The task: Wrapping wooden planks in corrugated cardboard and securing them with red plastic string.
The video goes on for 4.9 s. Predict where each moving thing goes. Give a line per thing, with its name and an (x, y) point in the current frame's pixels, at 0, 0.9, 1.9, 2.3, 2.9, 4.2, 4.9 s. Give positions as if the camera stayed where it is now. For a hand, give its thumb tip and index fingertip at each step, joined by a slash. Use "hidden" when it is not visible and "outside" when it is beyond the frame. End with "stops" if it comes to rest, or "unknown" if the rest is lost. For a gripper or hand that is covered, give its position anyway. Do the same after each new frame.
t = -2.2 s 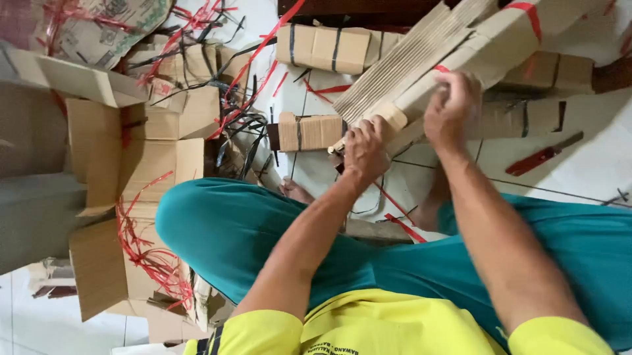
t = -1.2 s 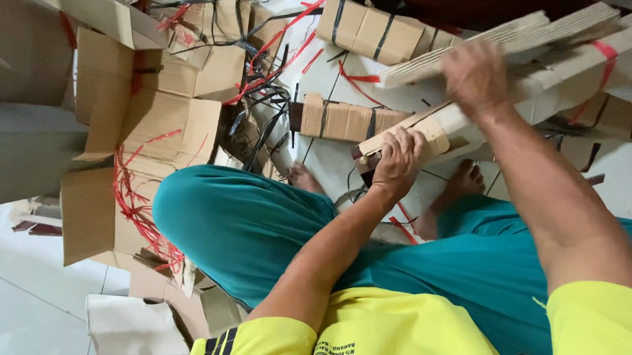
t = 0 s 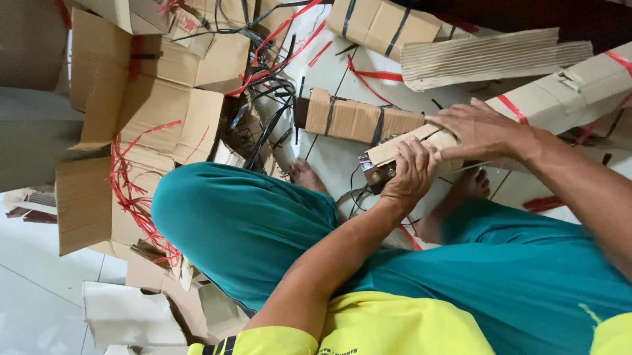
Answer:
long cardboard-wrapped plank bundle with red ties: (553, 97) (568, 120) (560, 113) (558, 104) (550, 86) stops
black plastic string: hidden (409, 137) (423, 114) (407, 119) (438, 172) (419, 147) (410, 174)
left hand: (431, 164)/(429, 146) (434, 171)/(438, 159) (432, 169)/(435, 155) (424, 169)/(431, 141) (422, 154)/(439, 117) (409, 148)/(420, 111) (412, 157)/(419, 111)
right hand: (428, 161)/(432, 121) (449, 178)/(434, 140) (417, 112)/(422, 120) (419, 95)/(408, 112) (422, 129)/(423, 136) (442, 153)/(445, 165) (401, 190)/(402, 197)

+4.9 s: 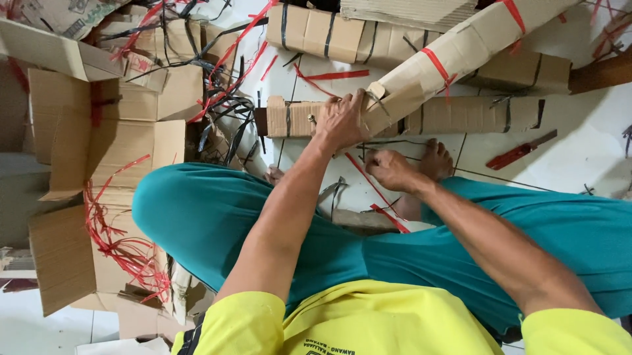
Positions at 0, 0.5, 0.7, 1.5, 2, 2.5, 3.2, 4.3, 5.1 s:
black plastic string: (367, 148) (377, 138) (382, 135) (386, 126) (386, 124) (387, 130) (385, 129) (392, 136) (396, 138)
left hand: (368, 135)/(364, 93) (382, 130)/(384, 109) (379, 127)/(387, 122) (383, 125)/(382, 123) (392, 129)/(388, 120) (381, 127)/(384, 126) (381, 130)/(382, 129) (378, 125)/(380, 124) (382, 130)/(383, 127)
right hand: (366, 168)/(370, 175) (379, 145)/(387, 149) (388, 144)/(392, 146) (395, 117)/(393, 120) (397, 114)/(393, 117) (405, 115)/(397, 88) (399, 122)/(389, 115) (434, 109)/(441, 84) (429, 114)/(422, 95)

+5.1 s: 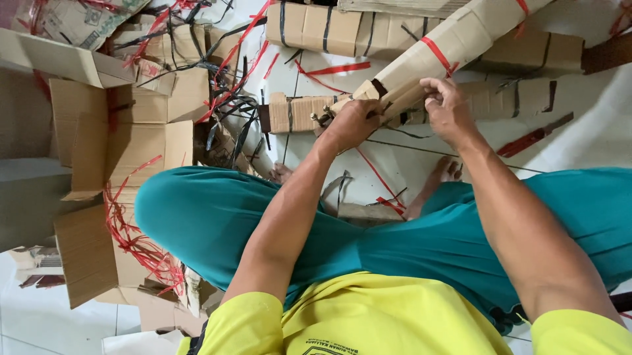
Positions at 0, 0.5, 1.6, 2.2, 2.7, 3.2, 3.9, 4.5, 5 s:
long cardboard-wrapped plank bundle with red ties: (464, 35) (467, 36) (464, 35) (464, 35) (467, 37) (466, 35) (471, 31) stops
black plastic string: (393, 127) (393, 126) (391, 128) (434, 105) (388, 112) (382, 120) (378, 115) (377, 103) (376, 108)
left hand: (381, 121)/(382, 118) (382, 121)/(385, 119) (373, 114)/(374, 112) (378, 115)/(376, 119) (383, 119)/(380, 118) (382, 112)/(379, 113) (378, 105)/(372, 95) (365, 97)/(364, 90) (371, 100)/(365, 104)
right hand: (428, 102)/(421, 83) (429, 106)/(416, 85) (407, 145)/(411, 154) (498, 90)/(510, 117) (393, 128)/(396, 97) (376, 121)/(380, 119) (376, 118)/(377, 109) (386, 108)/(378, 108) (391, 107)/(392, 120)

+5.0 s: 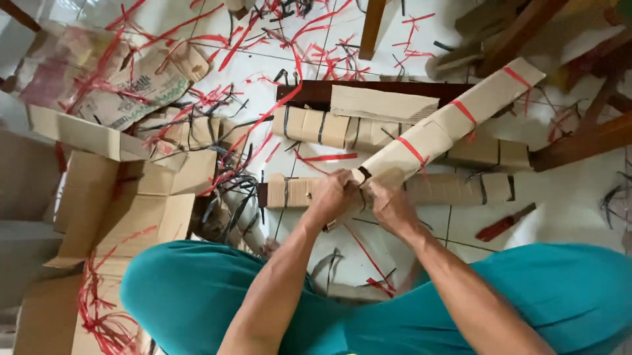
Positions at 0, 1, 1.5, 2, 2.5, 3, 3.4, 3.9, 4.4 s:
black plastic string: (361, 191) (363, 164) (347, 197) (379, 188) (358, 162) (350, 179) (346, 179) (351, 182) (355, 180)
left hand: (357, 184)/(352, 188) (354, 181)/(355, 176) (352, 169)/(347, 169) (349, 174)/(349, 179) (361, 189)/(357, 190) (353, 180)/(353, 183) (352, 184)/(351, 185) (353, 190)/(351, 172) (342, 181)/(351, 171)
right hand: (375, 190)/(376, 201) (352, 171)/(357, 188) (344, 198)/(348, 196) (412, 181)/(405, 195) (368, 142)/(368, 138) (364, 187)/(362, 185) (356, 191)/(354, 191) (351, 190)/(349, 180) (355, 196)/(345, 186)

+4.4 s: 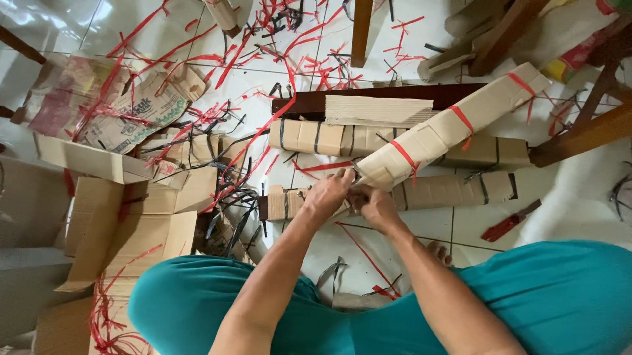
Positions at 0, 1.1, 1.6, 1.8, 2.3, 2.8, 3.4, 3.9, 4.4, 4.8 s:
black plastic string: (354, 187) (337, 176) (333, 176) (339, 174) (344, 174) (342, 185) (348, 195) (350, 197) (350, 206) (352, 200)
left hand: (341, 190)/(349, 179) (339, 188)/(325, 166) (340, 185)/(339, 182) (341, 183)/(341, 182) (338, 176)/(337, 174) (328, 185)/(324, 184) (335, 168)/(334, 167) (349, 176)/(346, 177) (346, 181)/(346, 170) (342, 173)/(340, 174)
right hand: (354, 204)/(343, 194) (340, 176)/(342, 174) (337, 178)/(341, 172) (340, 171)/(343, 170) (357, 160)/(355, 163) (357, 156)/(348, 172) (374, 180)/(366, 186) (362, 212)/(362, 209) (354, 223)/(361, 234) (376, 202)/(374, 213)

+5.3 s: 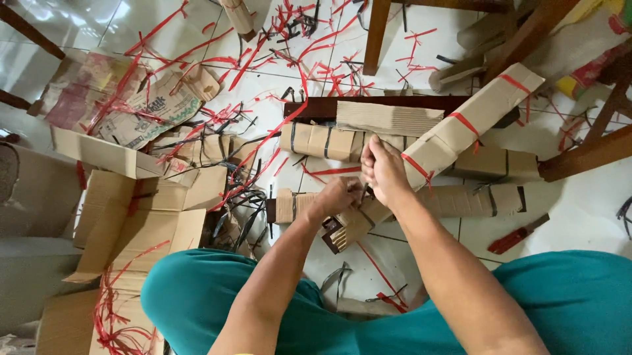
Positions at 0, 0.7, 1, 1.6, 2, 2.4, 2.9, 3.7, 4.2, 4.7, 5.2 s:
red utility knife: (517, 235) (517, 235) (517, 235) (517, 235) (517, 235) (517, 235) (517, 235) (517, 235) (517, 235) (526, 227) (526, 223)
left hand: (363, 201)/(363, 199) (363, 191)/(360, 202) (365, 183)/(362, 196) (365, 191)/(357, 190) (354, 191)/(358, 185) (349, 193)/(346, 192) (344, 194)/(340, 192) (350, 173)/(347, 176) (358, 175)/(354, 180) (356, 213)/(357, 182) (371, 196)/(365, 190)
right hand: (373, 135)/(365, 156) (367, 188)/(364, 188) (372, 188)/(370, 193) (365, 195)/(362, 187) (375, 200)/(369, 196) (365, 192)/(365, 191) (373, 216)/(373, 220) (367, 218)/(367, 225) (367, 215)/(363, 218) (533, 229)/(542, 236) (502, 235)/(530, 237)

